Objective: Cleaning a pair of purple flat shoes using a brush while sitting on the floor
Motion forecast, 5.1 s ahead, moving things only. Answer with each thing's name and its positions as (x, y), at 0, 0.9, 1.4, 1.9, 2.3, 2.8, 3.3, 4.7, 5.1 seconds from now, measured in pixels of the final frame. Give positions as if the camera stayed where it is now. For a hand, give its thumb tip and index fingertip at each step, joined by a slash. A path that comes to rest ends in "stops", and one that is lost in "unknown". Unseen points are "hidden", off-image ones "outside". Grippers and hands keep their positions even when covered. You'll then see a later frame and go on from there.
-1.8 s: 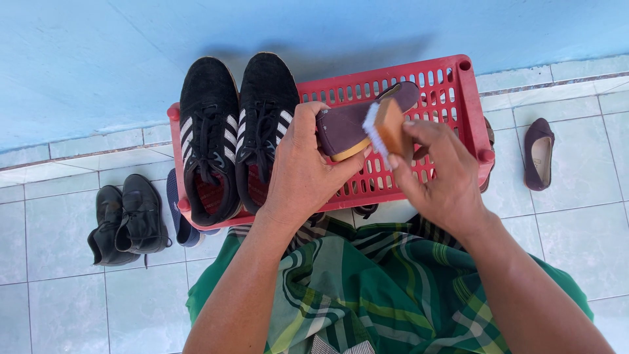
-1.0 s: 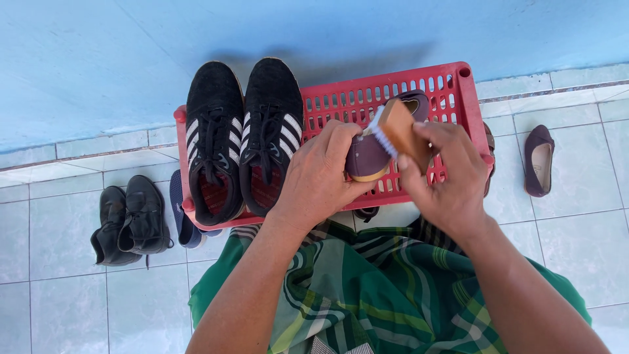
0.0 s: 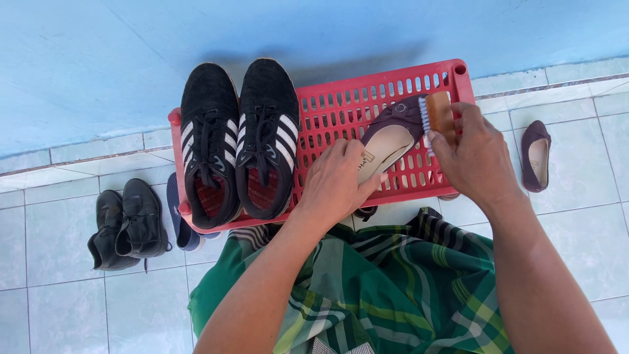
purple flat shoe: (389, 141) (394, 140) (358, 137) (355, 138) (346, 130) (342, 151) (361, 126) (395, 159) (372, 173)
wooden shoe brush with white bristles: (437, 120) (465, 92) (400, 129) (401, 133) (367, 158) (387, 141) (372, 159) (438, 125) (407, 158)
left hand: (384, 175)/(360, 158) (361, 147)/(373, 134) (361, 124)/(363, 125) (359, 115)/(348, 115) (351, 117)/(347, 120) (355, 120)/(357, 125) (363, 142)/(359, 126) (368, 141)/(381, 133) (362, 131)/(377, 141)
right hand: (431, 134)/(453, 114) (472, 108)/(476, 82) (396, 162)/(421, 129) (400, 158)/(426, 126) (378, 177)/(388, 145) (392, 162)/(407, 128) (379, 175)/(387, 150) (465, 138)/(460, 113) (422, 179)/(431, 147)

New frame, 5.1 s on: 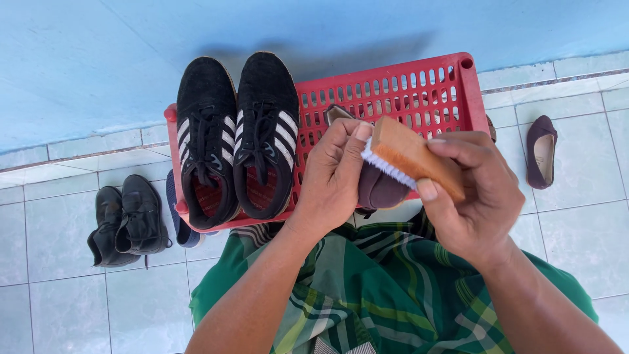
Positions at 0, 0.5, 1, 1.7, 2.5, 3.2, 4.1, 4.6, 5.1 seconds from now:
purple flat shoe: (374, 175) (374, 168) (376, 167) (376, 148) (372, 164) (384, 149) (391, 156) (389, 149) (384, 132)
wooden shoe brush with white bristles: (411, 159) (425, 159) (421, 158) (424, 181) (405, 148) (427, 124) (421, 129) (431, 115) (389, 175)
left hand: (363, 131)/(379, 141) (364, 134)/(379, 127) (362, 135)/(381, 122) (368, 137)/(384, 132) (388, 170)/(388, 186) (395, 194)/(376, 183) (390, 208)/(374, 192) (381, 175)/(380, 170) (366, 146)/(370, 153)
right hand: (426, 183)/(437, 148) (436, 172)/(444, 141) (432, 173)/(431, 143) (430, 205)/(427, 161) (423, 158)/(415, 132) (428, 150)/(445, 118) (426, 151)/(433, 114) (431, 137)/(449, 109) (410, 202)/(402, 162)

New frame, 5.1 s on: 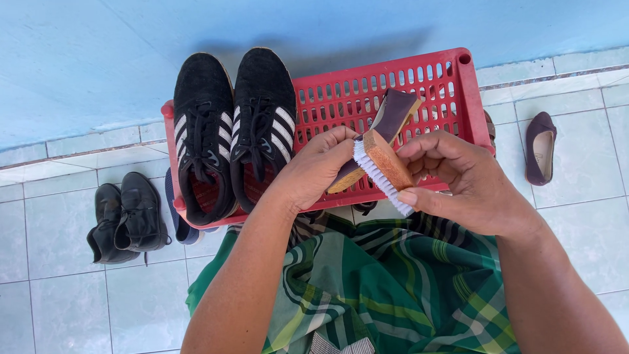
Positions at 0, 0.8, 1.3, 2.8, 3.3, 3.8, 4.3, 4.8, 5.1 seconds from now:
purple flat shoe: (381, 128) (370, 143) (370, 143) (360, 138) (362, 139) (367, 143) (364, 148) (373, 149) (372, 150)
wooden shoe brush with white bristles: (385, 171) (403, 133) (413, 116) (420, 112) (398, 125) (412, 117) (405, 121) (422, 108) (415, 117)
left hand: (363, 141)/(367, 149) (355, 135)/(364, 146) (367, 174)/(370, 149) (357, 174)/(350, 159) (355, 176)/(358, 152) (354, 185)/(355, 161) (352, 193)/(347, 172) (357, 212)/(351, 174) (355, 211)/(348, 176)
right hand: (406, 197)/(399, 157) (412, 157)/(420, 126) (420, 133)/(433, 110) (427, 129)/(437, 103) (409, 152)/(411, 115) (416, 143)/(426, 110) (411, 146)/(415, 113) (420, 132)/(437, 102) (414, 144)/(430, 106)

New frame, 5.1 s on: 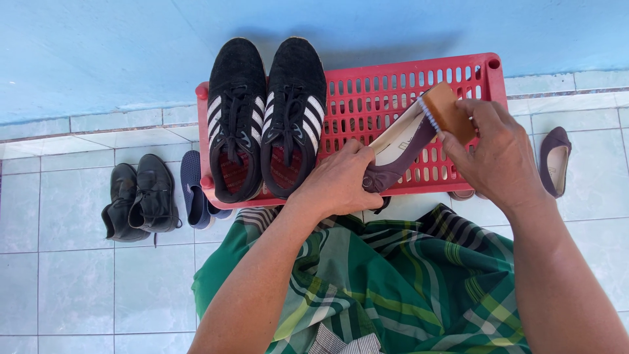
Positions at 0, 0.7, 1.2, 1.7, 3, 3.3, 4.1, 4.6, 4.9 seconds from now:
purple flat shoe: (401, 144) (396, 145) (402, 134) (390, 125) (404, 139) (407, 136) (408, 134) (403, 128) (411, 114)
wooden shoe brush with white bristles: (446, 114) (433, 122) (460, 104) (426, 121) (448, 108) (465, 101) (466, 113) (443, 125) (407, 150)
left hand: (379, 201)/(373, 167) (379, 200)/(373, 161) (381, 186)/(371, 163) (387, 159)/(381, 120) (373, 201)/(373, 156) (369, 193)/(371, 152) (370, 192)/(368, 148) (373, 183)/(371, 141) (384, 179)/(375, 144)
right hand: (443, 140)/(462, 104) (433, 149)/(447, 110) (462, 122)/(476, 100) (429, 148)/(440, 115) (451, 131)/(464, 100) (464, 122)/(484, 94) (454, 130)/(490, 102) (428, 145)/(456, 112) (402, 177)/(410, 137)

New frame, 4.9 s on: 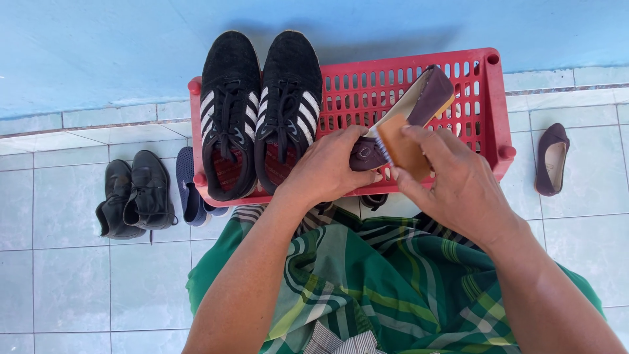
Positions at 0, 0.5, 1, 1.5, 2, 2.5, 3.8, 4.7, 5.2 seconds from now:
purple flat shoe: (407, 110) (392, 108) (382, 110) (378, 108) (386, 133) (396, 131) (403, 127) (400, 100) (398, 123)
wooden shoe brush with white bristles: (402, 148) (424, 125) (435, 117) (421, 131) (414, 131) (428, 120) (452, 127) (407, 124) (466, 97)
left hand: (380, 176)/(370, 141) (393, 136)/(357, 79) (394, 139)/(358, 82) (397, 144)/(361, 87) (405, 166)/(381, 97) (400, 162)/(378, 89) (394, 163)/(387, 100) (385, 146)/(359, 114) (378, 170)/(371, 129)
right hand: (397, 174)/(405, 134) (428, 150)/(437, 103) (439, 143)/(455, 108) (434, 151)/(448, 116) (424, 164)/(441, 124) (443, 142)/(452, 109) (460, 131)/(463, 118) (420, 143)/(426, 114) (464, 113)/(484, 91)

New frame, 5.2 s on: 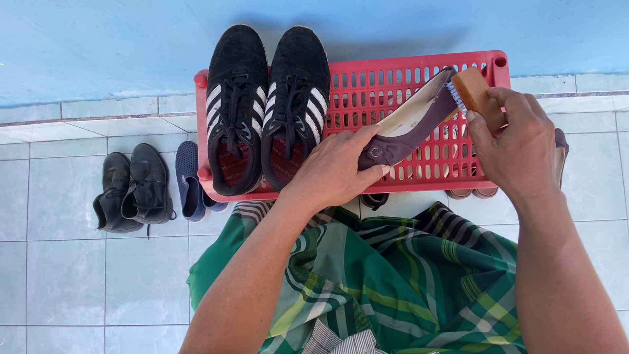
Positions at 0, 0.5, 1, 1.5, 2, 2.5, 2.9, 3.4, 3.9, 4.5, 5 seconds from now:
purple flat shoe: (407, 122) (409, 124) (412, 141) (398, 146) (409, 149) (432, 137) (428, 113) (407, 113) (399, 111) (394, 104) (380, 120)
wooden shoe brush with white bristles: (475, 98) (454, 111) (487, 103) (444, 141) (465, 115) (469, 119) (458, 111) (444, 112) (451, 109) (406, 138) (416, 125)
left hand: (386, 169)/(379, 127) (376, 169)/(382, 134) (351, 170)/(370, 142) (436, 184)/(434, 171) (460, 174)/(461, 169) (461, 144)/(427, 157) (413, 127)/(411, 137) (381, 118)/(378, 126) (379, 100)/(364, 132) (370, 90)/(362, 125) (372, 91)/(368, 114)
right hand: (472, 115)/(493, 93) (452, 135)/(472, 107) (489, 118)/(514, 100) (455, 144)/(462, 130) (480, 122)/(485, 110) (497, 135)/(493, 114) (469, 131)/(480, 115) (453, 138)/(461, 111) (457, 123)/(468, 106) (411, 171)/(428, 135) (420, 154)/(438, 124)

